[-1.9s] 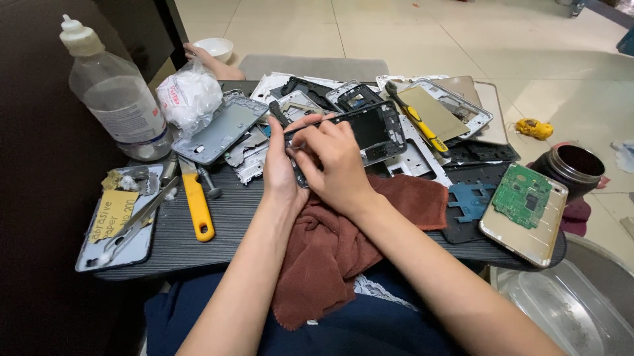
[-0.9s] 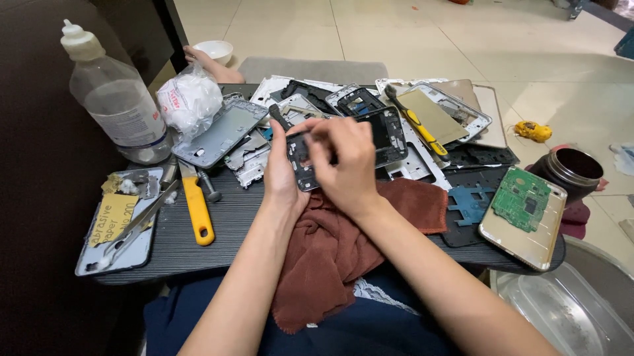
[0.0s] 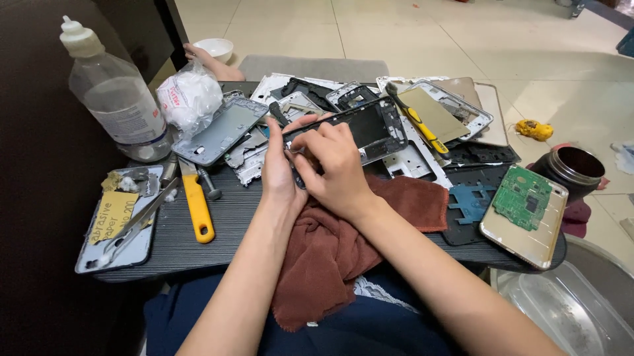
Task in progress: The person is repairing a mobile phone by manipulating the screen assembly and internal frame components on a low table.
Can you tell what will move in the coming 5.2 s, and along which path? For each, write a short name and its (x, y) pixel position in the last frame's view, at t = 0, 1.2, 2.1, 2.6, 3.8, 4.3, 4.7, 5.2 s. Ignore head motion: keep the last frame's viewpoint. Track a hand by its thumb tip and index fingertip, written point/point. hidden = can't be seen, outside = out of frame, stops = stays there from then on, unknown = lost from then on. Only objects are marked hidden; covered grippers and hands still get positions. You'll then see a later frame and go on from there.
left hand: (264, 120)/(310, 114) (264, 120)/(312, 114) (263, 121)/(310, 116) (262, 121)/(309, 115) (263, 122)/(314, 119) (263, 122)/(314, 118) (262, 123)/(311, 119) (247, 126)/(301, 113)
right hand: (292, 153)/(292, 150) (292, 145)/(297, 146) (302, 150)/(300, 146) (303, 143)/(300, 144) (300, 140)/(301, 140) (315, 128)/(319, 131) (315, 130)/(318, 130) (292, 149)/(297, 152)

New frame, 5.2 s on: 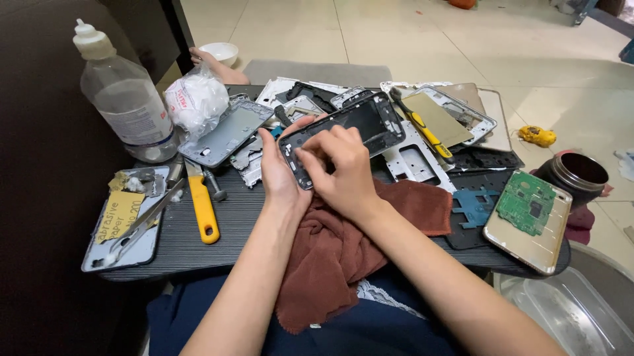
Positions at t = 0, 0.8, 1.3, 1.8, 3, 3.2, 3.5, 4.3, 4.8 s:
black phone mid-frame: (343, 136) (322, 119) (323, 119) (324, 121) (322, 122) (321, 121) (321, 121) (320, 123) (323, 127)
small piece of brown abrasive paper: hidden hidden hidden hidden (335, 155) (339, 149) (343, 140) (344, 139) (369, 115)
left hand: (255, 128)/(307, 116) (246, 105)/(280, 115) (246, 108)/(280, 120) (249, 104)/(280, 119) (247, 107)/(282, 118) (249, 112)/(281, 122) (245, 105)/(282, 115) (244, 103)/(279, 116) (246, 109)/(287, 112)
right hand: (299, 152)/(304, 155) (302, 148)/(305, 153) (289, 166)/(287, 160) (303, 159)/(300, 156) (313, 147)/(315, 148) (288, 168)/(291, 164) (324, 134)/(327, 129) (323, 135)/(328, 131) (365, 116)/(371, 118)

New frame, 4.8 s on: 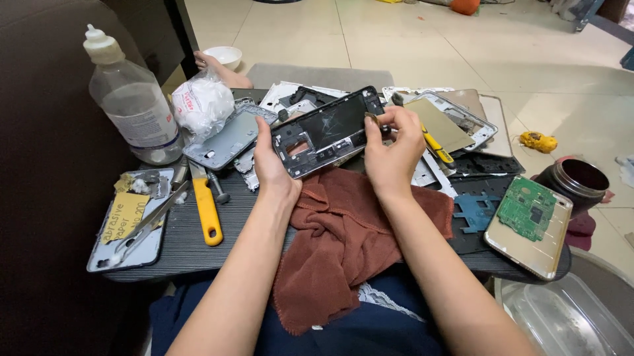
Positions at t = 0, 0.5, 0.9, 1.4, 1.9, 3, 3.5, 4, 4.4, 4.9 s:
black phone mid-frame: (327, 132) (320, 113) (293, 123) (293, 125) (296, 126) (303, 129) (298, 137) (309, 140) (328, 158) (332, 163)
small piece of brown abrasive paper: (372, 120) (369, 117) (344, 125) (344, 124) (344, 125) (357, 118) (344, 126) (356, 115) (346, 88) (328, 120)
left hand: (252, 113)/(292, 117) (354, 145)/(333, 120) (318, 124)/(316, 134) (320, 127)/(314, 132) (323, 131)/(316, 133) (327, 137)/(315, 130) (286, 112)/(274, 127) (298, 113)/(279, 125) (328, 144)/(321, 128) (340, 144)/(332, 137)
right hand: (369, 121)/(374, 123) (365, 116)/(369, 124) (341, 132)/(348, 130) (336, 131)/(346, 123) (337, 128)/(346, 121) (345, 120)/(355, 113) (330, 130)/(342, 120) (345, 115)/(360, 107) (344, 91)/(347, 84) (328, 126)/(334, 117)

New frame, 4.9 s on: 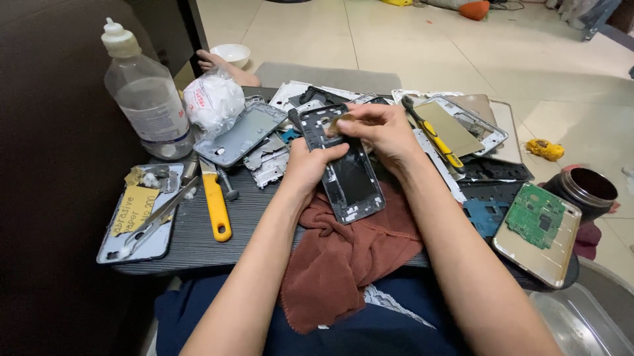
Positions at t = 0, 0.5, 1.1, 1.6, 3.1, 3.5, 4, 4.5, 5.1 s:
small piece of brown abrasive paper: (340, 121) (348, 116) (350, 115) (350, 120) (349, 122) (350, 120) (344, 129) (350, 117) (355, 115)
right hand: (339, 126)/(346, 118) (343, 120)/(350, 114) (344, 116)/(351, 111) (336, 123)/(348, 115) (331, 126)/(344, 120) (333, 125)/(345, 119) (331, 138)/(344, 129) (336, 121)/(349, 117) (346, 115)/(358, 114)

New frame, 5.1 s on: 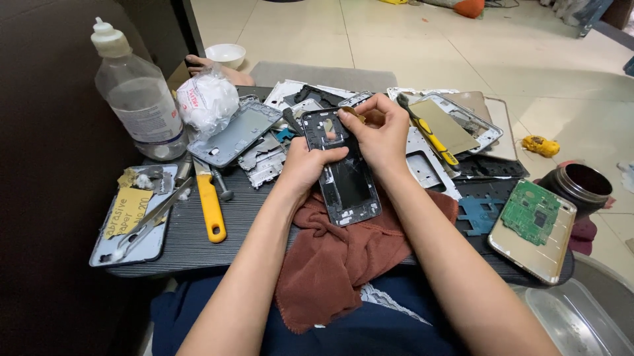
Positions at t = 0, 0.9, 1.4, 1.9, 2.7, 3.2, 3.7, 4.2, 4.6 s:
small piece of brown abrasive paper: (350, 113) (359, 103) (359, 105) (355, 109) (364, 102) (361, 102) (353, 105) (355, 106) (350, 111)
right hand: (340, 114)/(352, 112) (346, 111)/(359, 109) (344, 114)/(358, 111) (343, 112)/(356, 110) (351, 101)/(365, 104) (346, 100)/(360, 102) (342, 105)/(355, 105) (342, 106)/(355, 107) (337, 113)/(352, 111)

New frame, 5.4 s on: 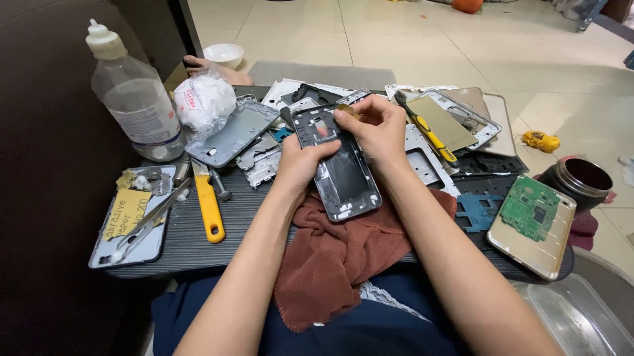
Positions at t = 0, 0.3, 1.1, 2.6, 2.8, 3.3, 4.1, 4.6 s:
black phone mid-frame: (337, 161) (338, 163) (338, 165) (339, 167) (339, 166) (338, 174) stops
small piece of brown abrasive paper: (346, 111) (348, 108) (345, 110) (342, 111) (341, 113) (341, 117) (328, 125) (333, 123)
left hand: (342, 143)/(329, 137) (345, 146)/(334, 139) (346, 146)/(332, 136) (345, 145)/(333, 141) (336, 134)/(326, 130) (322, 125)/(321, 119) (315, 126)/(315, 127) (321, 127)/(322, 129)
right hand: (332, 114)/(346, 110) (336, 112)/(349, 109) (335, 112)/(347, 108) (330, 117)/(344, 113) (331, 119)/(345, 116) (331, 124)/(344, 120) (324, 134)/(332, 124) (324, 128)/(332, 124)

